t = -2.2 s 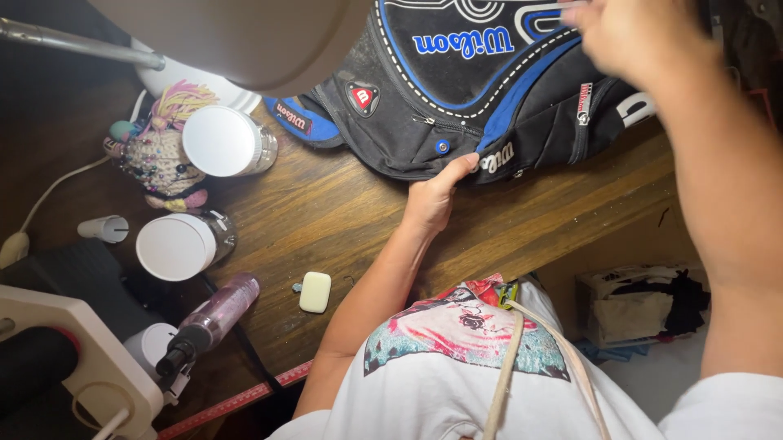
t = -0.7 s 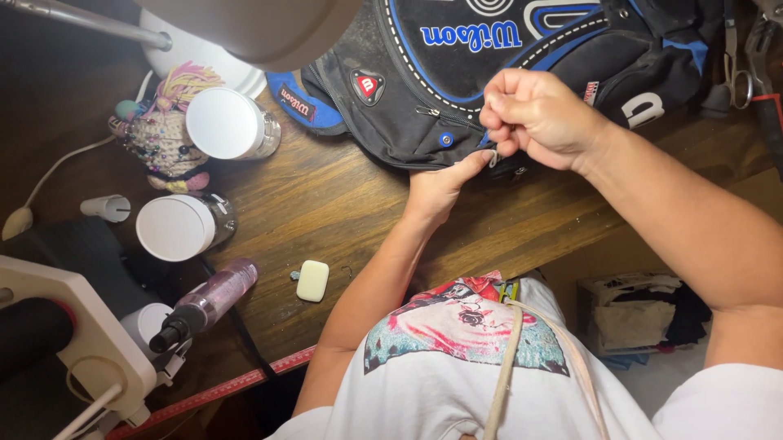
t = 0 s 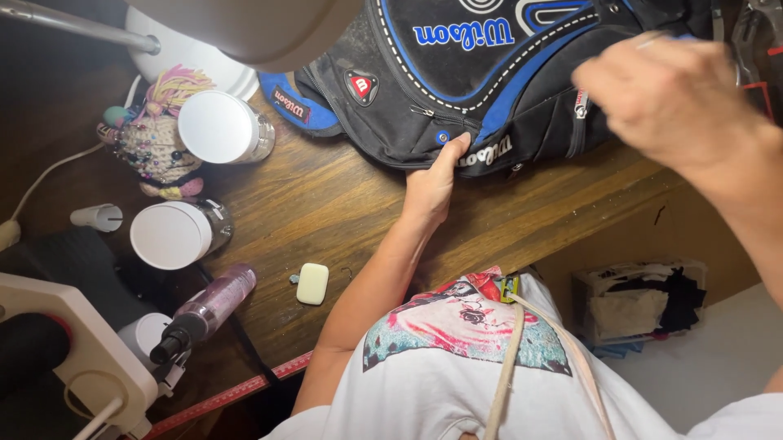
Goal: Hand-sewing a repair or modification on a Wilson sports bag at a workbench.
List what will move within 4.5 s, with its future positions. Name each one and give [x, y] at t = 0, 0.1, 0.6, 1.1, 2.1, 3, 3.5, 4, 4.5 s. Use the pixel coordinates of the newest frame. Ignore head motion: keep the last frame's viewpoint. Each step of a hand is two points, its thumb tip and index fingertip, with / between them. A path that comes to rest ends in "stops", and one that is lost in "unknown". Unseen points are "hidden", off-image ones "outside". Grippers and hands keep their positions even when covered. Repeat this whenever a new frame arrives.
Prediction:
sewing needle with dark thread: [575, 76] [645, 49] [716, 85] [523, 146] [705, 159] [458, 156] [638, 166] [595, 130] hidden
left hand: [467, 137]/[457, 122] [468, 136]/[457, 120] [467, 135]/[454, 116] [469, 129]/[453, 113] [432, 140]/[423, 126] [410, 119]/[395, 101] [464, 139]/[450, 116] [448, 124]/[446, 104] [449, 122]/[448, 102]
right hand: [638, 76]/[616, 94] [705, 54]/[681, 66] [769, 86]/[750, 71] [566, 141]/[563, 138] [722, 160]/[768, 141] [431, 182]/[425, 177] [663, 185]/[668, 177] [614, 142]/[604, 132] [475, 120]/[476, 112]

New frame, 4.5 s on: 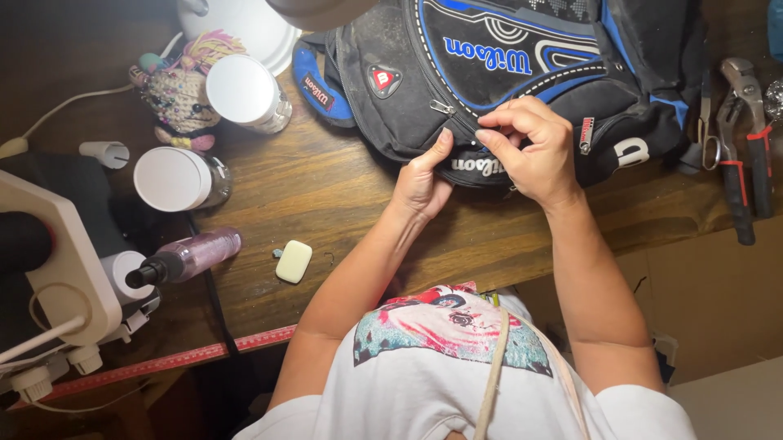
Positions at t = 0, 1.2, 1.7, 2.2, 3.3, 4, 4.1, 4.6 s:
left hand: [456, 129]/[458, 112] [440, 124]/[438, 104] [433, 117]/[433, 105] [435, 123]/[434, 113] [469, 165]/[472, 126] [454, 152]/[461, 133] stops
right hand: [479, 128]/[481, 120] [458, 114]/[448, 88] [462, 104]/[465, 111] [488, 122]/[483, 128] [502, 115]/[499, 124] [470, 139]/[471, 132] [478, 130]/[475, 133] [495, 119]/[492, 118]

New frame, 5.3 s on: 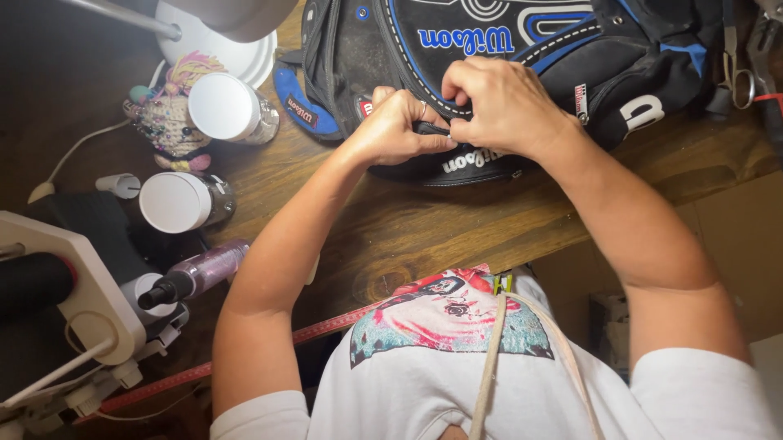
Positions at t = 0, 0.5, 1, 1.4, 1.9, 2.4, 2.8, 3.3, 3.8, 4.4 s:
black and blue Wilson backpack: [509, 65] [504, 65] [505, 72] [506, 73] [502, 67] [596, 119] [556, 85] [501, 72] stops
sewing needle with dark thread: hidden [504, 78] [507, 81] hidden hidden hidden hidden [444, 112] [474, 142] [581, 271]
left hand: [455, 145]/[445, 145] [452, 142]/[457, 134] [455, 144]/[456, 133] [455, 142]/[454, 134] [447, 148]/[447, 140] [535, 168]/[533, 165] [483, 156]/[493, 136] [451, 144]/[446, 143] [453, 140]/[444, 140] [453, 137]/[453, 137]
right hand: [456, 118]/[454, 95] [476, 151]/[482, 126] [492, 142]/[496, 147] [620, 215]/[604, 206] [479, 143]/[479, 126] [539, 151]/[539, 154] [501, 125]/[505, 125] [449, 119]/[453, 122] [478, 143]/[478, 140] [610, 244]/[598, 250]

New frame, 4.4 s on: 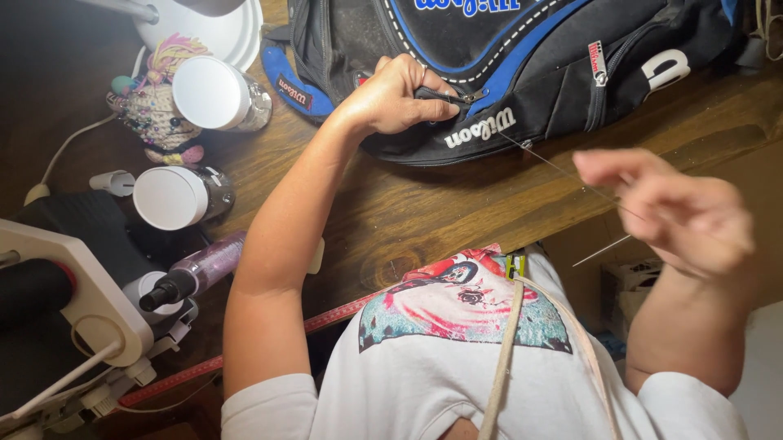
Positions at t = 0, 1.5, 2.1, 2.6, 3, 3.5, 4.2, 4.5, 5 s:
sewing needle with dark thread: [602, 251] [480, 112] [479, 115] [477, 120] [481, 112] [484, 116] [487, 112] [481, 111] [487, 111]
left hand: [457, 110]/[457, 110] [459, 110]/[460, 109] [459, 111]/[458, 110] [460, 113]/[454, 112] [462, 112]/[457, 109] [462, 112]/[464, 107] [466, 106]/[472, 103] [464, 107]/[468, 99] [458, 112]/[463, 107]
right hand: [635, 220]/[620, 226] [503, 120]/[491, 120] [506, 119]/[504, 140] [506, 124]/[502, 135] [501, 109]/[490, 111] [496, 109]/[489, 109] [494, 104]/[494, 103] [483, 104]/[488, 106] [503, 107]/[511, 113]

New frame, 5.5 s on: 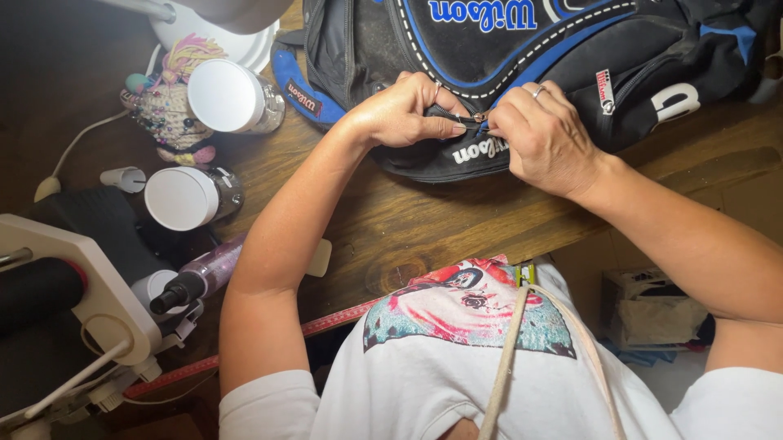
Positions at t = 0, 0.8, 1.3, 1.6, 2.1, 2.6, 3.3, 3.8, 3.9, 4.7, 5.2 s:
sewing needle with dark thread: [485, 127] hidden hidden hidden [599, 36] [485, 137] [474, 130] stops
right hand: [508, 115]/[503, 129] [462, 121]/[461, 122] [299, 297]/[290, 280] [387, 243]/[356, 235] [631, 29]/[607, 32] [509, 131]/[502, 132] [515, 124]/[487, 123] [511, 126]/[489, 123] [509, 125]/[489, 124] [498, 128]/[489, 129] [492, 130]/[488, 133]

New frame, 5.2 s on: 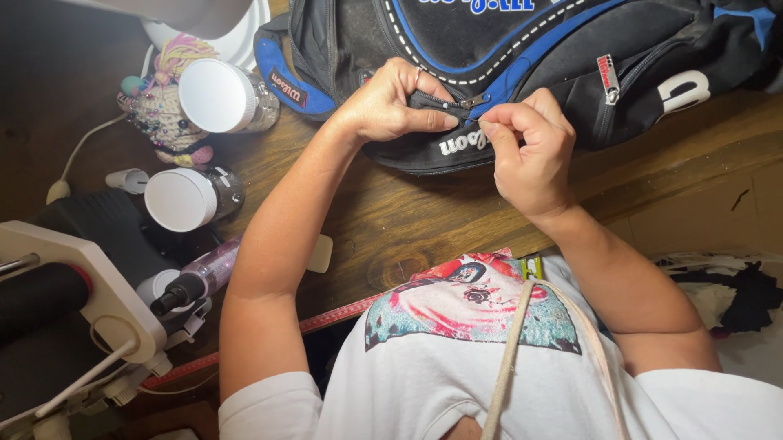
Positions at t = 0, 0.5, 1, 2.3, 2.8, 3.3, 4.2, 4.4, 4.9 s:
sewing needle with dark thread: [473, 121] [468, 121] [476, 124] [471, 121] [445, 117] hidden hidden hidden [476, 123]
left hand: [457, 125]/[461, 115] [456, 124]/[457, 115] [457, 125]/[462, 113] [448, 121]/[452, 120] [433, 126]/[457, 116] [444, 130]/[454, 123] [460, 138]/[448, 134] [459, 135]/[460, 121] [456, 133]/[454, 124]
right hand: [490, 117]/[486, 121] [481, 120]/[478, 123] [490, 124]/[488, 125] [497, 120]/[489, 128] [446, 124]/[455, 118] [429, 116]/[447, 115] [718, 66]/[722, 63] [720, 103]/[726, 94] [494, 115]/[486, 112]

